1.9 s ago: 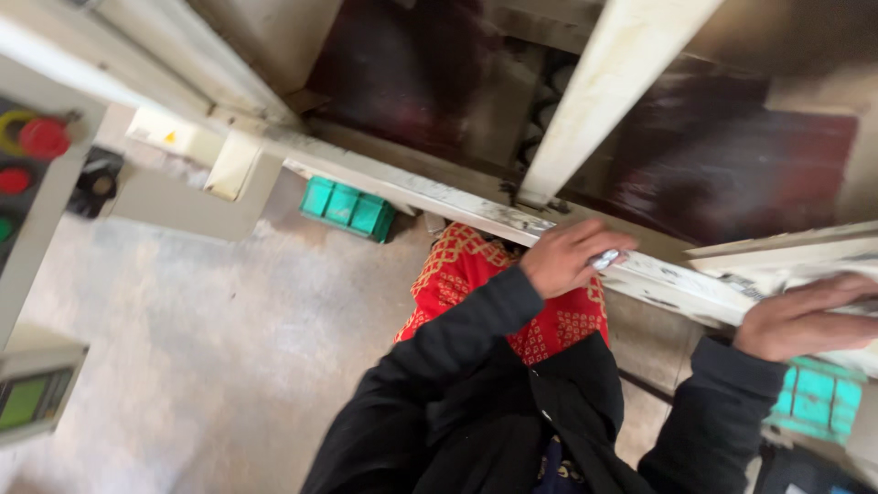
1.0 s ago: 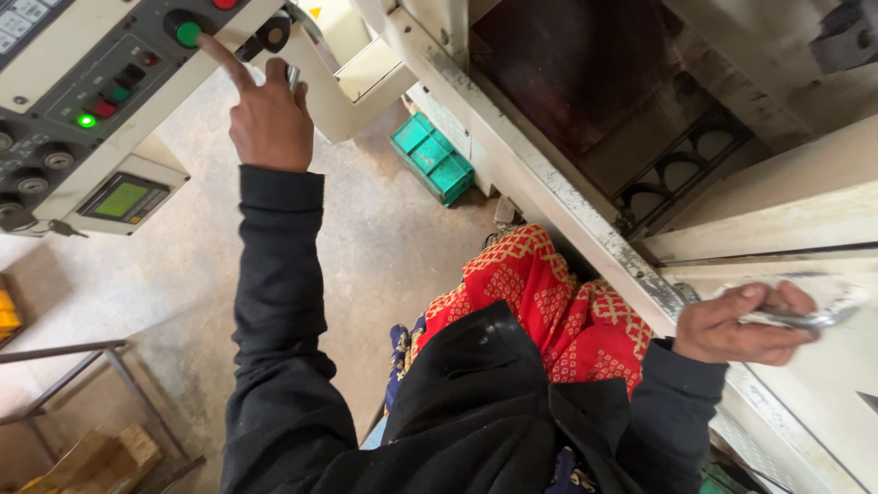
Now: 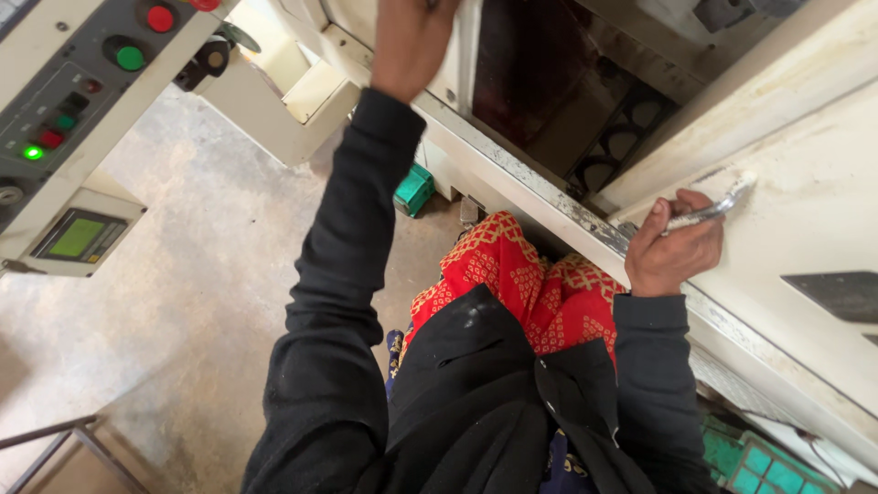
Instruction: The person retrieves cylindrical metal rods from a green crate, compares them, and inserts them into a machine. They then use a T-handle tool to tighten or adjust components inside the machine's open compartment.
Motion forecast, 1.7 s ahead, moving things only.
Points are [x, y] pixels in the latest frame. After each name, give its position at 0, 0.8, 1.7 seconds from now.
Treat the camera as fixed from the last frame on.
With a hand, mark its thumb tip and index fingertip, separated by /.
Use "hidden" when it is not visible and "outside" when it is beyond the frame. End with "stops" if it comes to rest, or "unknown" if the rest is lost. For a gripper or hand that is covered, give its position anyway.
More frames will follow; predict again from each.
cream sliding door with long handle: [412, 41] [577, 7] [562, 89]
cream sliding door with chrome handle: [782, 220] [877, 281] [735, 222]
shiny machined steel rod: hidden [646, 230] [616, 306]
shiny machined steel rod: hidden [661, 227] [627, 317]
left hand: [465, 2]/outside [657, 226]/[687, 217] [623, 324]/[632, 321]
right hand: [666, 197]/[687, 194] [640, 217]/[659, 218] [615, 355]/[597, 346]

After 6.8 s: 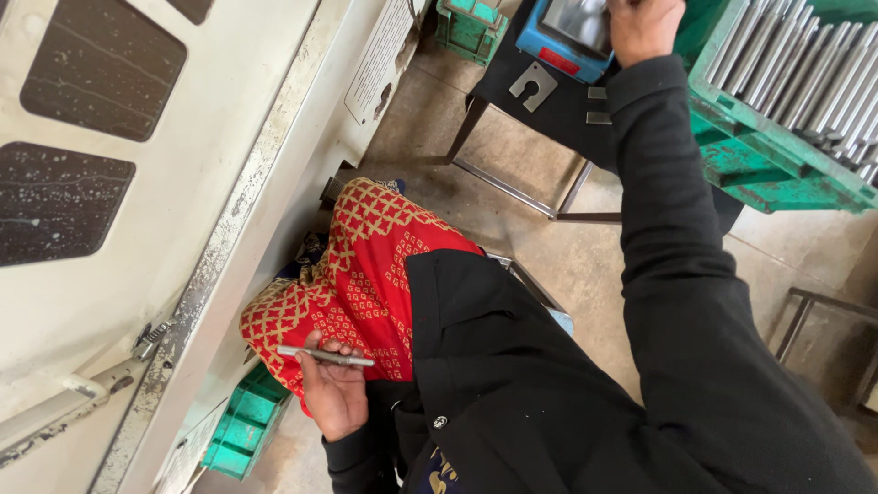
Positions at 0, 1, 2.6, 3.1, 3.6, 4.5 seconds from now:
shiny machined steel rod: [325, 355] [352, 310] [336, 345] [338, 344] [335, 342] [545, 159]
shiny machined steel rod: hidden [569, 20] hidden hidden hidden [559, 153]
left hand: [295, 354]/[317, 333] [339, 295]/[351, 281] [319, 332]/[329, 327] [321, 331]/[330, 325] [319, 330]/[328, 323] [519, 142]/[516, 142]
right hand: outside [580, 48]/[570, 41] outside unknown

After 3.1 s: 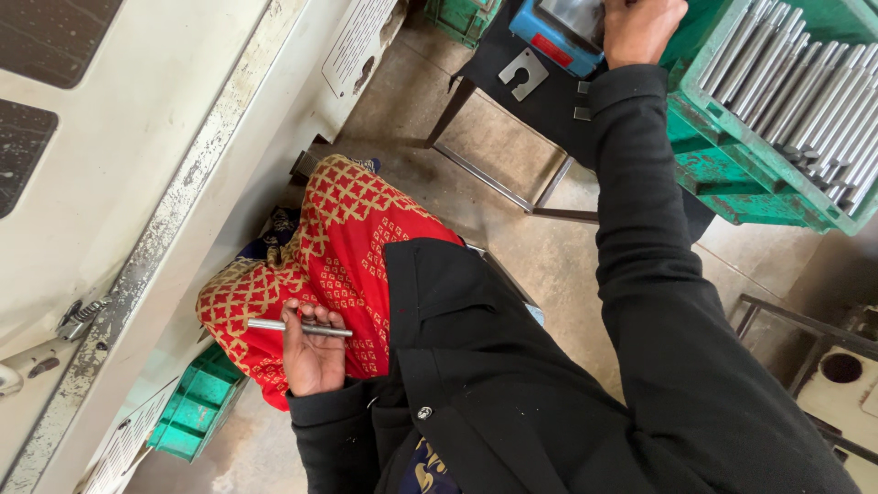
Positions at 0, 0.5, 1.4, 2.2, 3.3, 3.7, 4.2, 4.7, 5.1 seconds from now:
shiny machined steel rod: [300, 328] [297, 326] [527, 152] [525, 157] [390, 284] [412, 299] [374, 305] [547, 139] [560, 145]
shiny machined steel rod: hidden hidden [542, 147] [537, 155] [397, 254] [439, 300] [390, 277] [553, 134] [564, 137]
metal gauge plate with keyhole slot: [523, 74] [523, 74] [523, 74] [499, 123] [380, 295] [357, 309] [360, 314] [422, 216] [539, 82]
left hand: [283, 313]/[293, 308] [281, 312]/[291, 306] [502, 132]/[499, 131] [476, 131]/[489, 144] [364, 262]/[393, 259] [336, 276]/[363, 276] [346, 281]/[378, 284] [404, 202]/[417, 206] [500, 130]/[500, 104]

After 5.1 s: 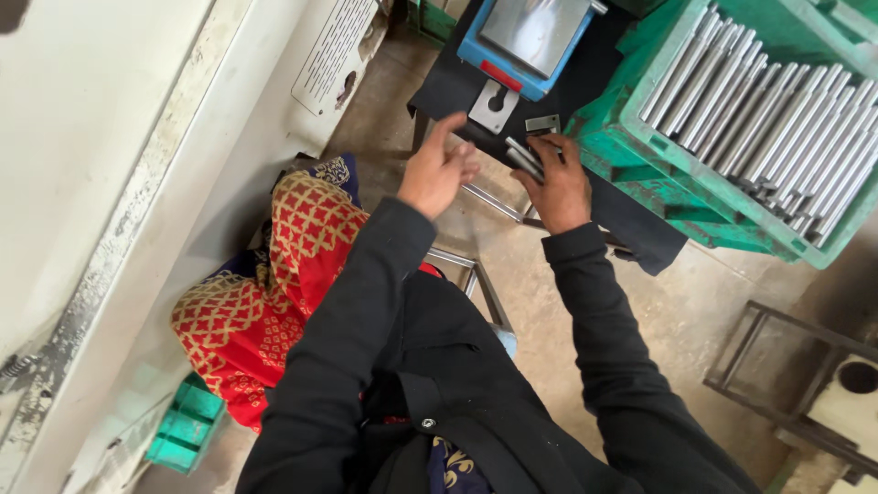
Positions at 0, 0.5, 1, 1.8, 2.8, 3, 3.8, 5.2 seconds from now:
shiny machined steel rod: [524, 165] [449, 223] [337, 303] [360, 274] [333, 322] [341, 326] [347, 332] outside
shiny machined steel rod: [528, 156] [465, 226] [366, 282] [362, 268] [349, 297] [353, 294] [368, 295] outside
dark U-shaped snap gauge: [543, 129] [429, 253] [349, 308] [324, 319] [342, 323] [341, 332] [338, 339] hidden
left hand: [462, 151]/[462, 124] [411, 231]/[439, 243] [333, 280]/[361, 274] [310, 295]/[334, 291] [329, 296]/[351, 293] [328, 300]/[355, 301] [324, 310]/[352, 307] [204, 239]/[219, 230]
right hand: [519, 173]/[531, 142] [446, 239]/[446, 225] [369, 307]/[357, 289] [338, 303]/[355, 297] [355, 324]/[352, 312] [361, 324]/[361, 313] [372, 328]/[369, 321] outside

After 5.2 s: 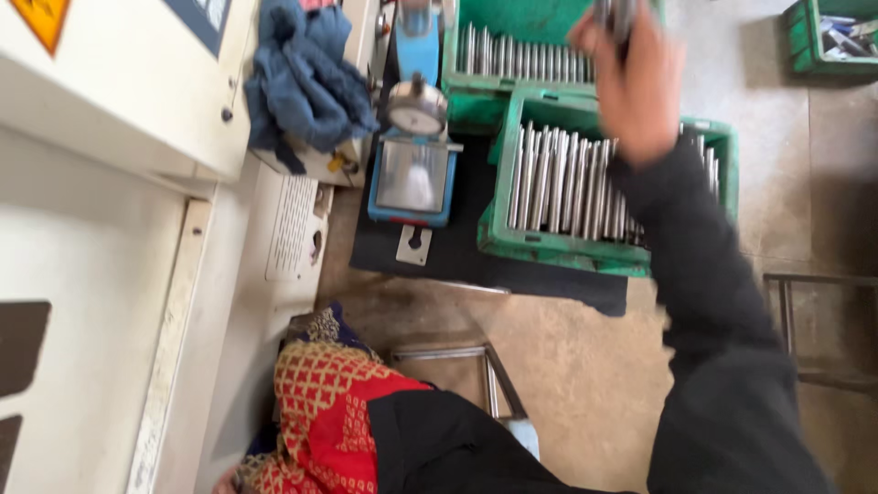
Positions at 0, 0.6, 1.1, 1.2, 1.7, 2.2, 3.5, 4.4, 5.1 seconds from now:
shiny machined steel rod: [606, 19] [534, 71] [531, 71] [530, 72] [523, 70] [515, 62] hidden hidden hidden
shiny machined steel rod: [623, 19] hidden hidden hidden [532, 68] [524, 62] hidden hidden hidden
pair of dull steel rods: hidden hidden hidden hidden hidden hidden [576, 144] [610, 117] [569, 146]
left hand: [215, 450]/[226, 436] [238, 455]/[241, 442] [456, 279]/[447, 251] [455, 282]/[445, 252] [438, 323]/[435, 298] [272, 492]/[271, 473] outside outside outside
right hand: [594, 55]/[592, 53] [533, 78]/[530, 72] [520, 87]/[529, 66] [522, 88]/[527, 67] [515, 85]/[521, 57] [517, 70]/[509, 56] [591, 130]/[602, 109] [637, 54]/[622, 42] [570, 125]/[578, 104]

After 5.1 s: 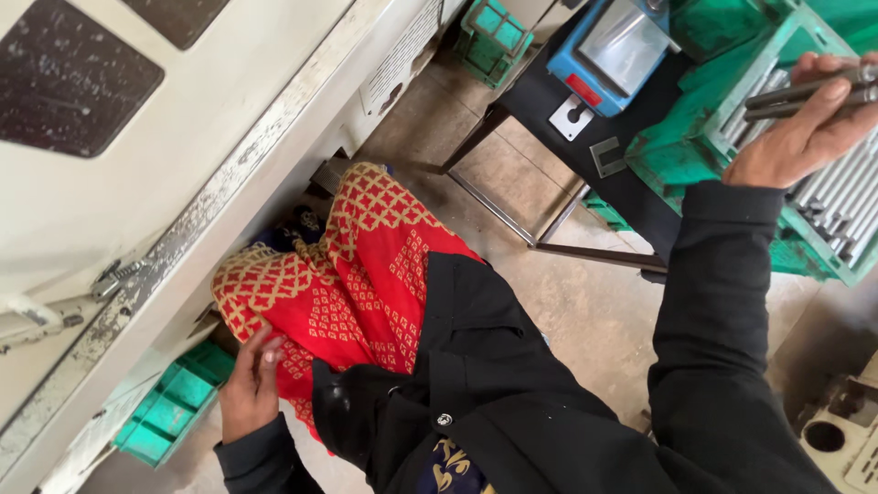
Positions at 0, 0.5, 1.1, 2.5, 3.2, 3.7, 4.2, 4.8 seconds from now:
pair of dull steel rods: [809, 96] [437, 224] [392, 333] [293, 362] [296, 361] [295, 361] [298, 363] [314, 348]
left hand: [270, 351]/[265, 328] [352, 307]/[335, 277] [377, 346]/[369, 325] [275, 336]/[273, 326] [275, 336]/[278, 323] [277, 338]/[277, 328] [276, 341]/[279, 330] [329, 353]/[324, 318]
right hand: [835, 72]/[858, 56] [433, 236]/[434, 222] [377, 312]/[360, 300] [327, 401]/[298, 381] [347, 382]/[287, 388] [334, 394]/[294, 390] [339, 382]/[295, 390] [364, 370]/[338, 347]

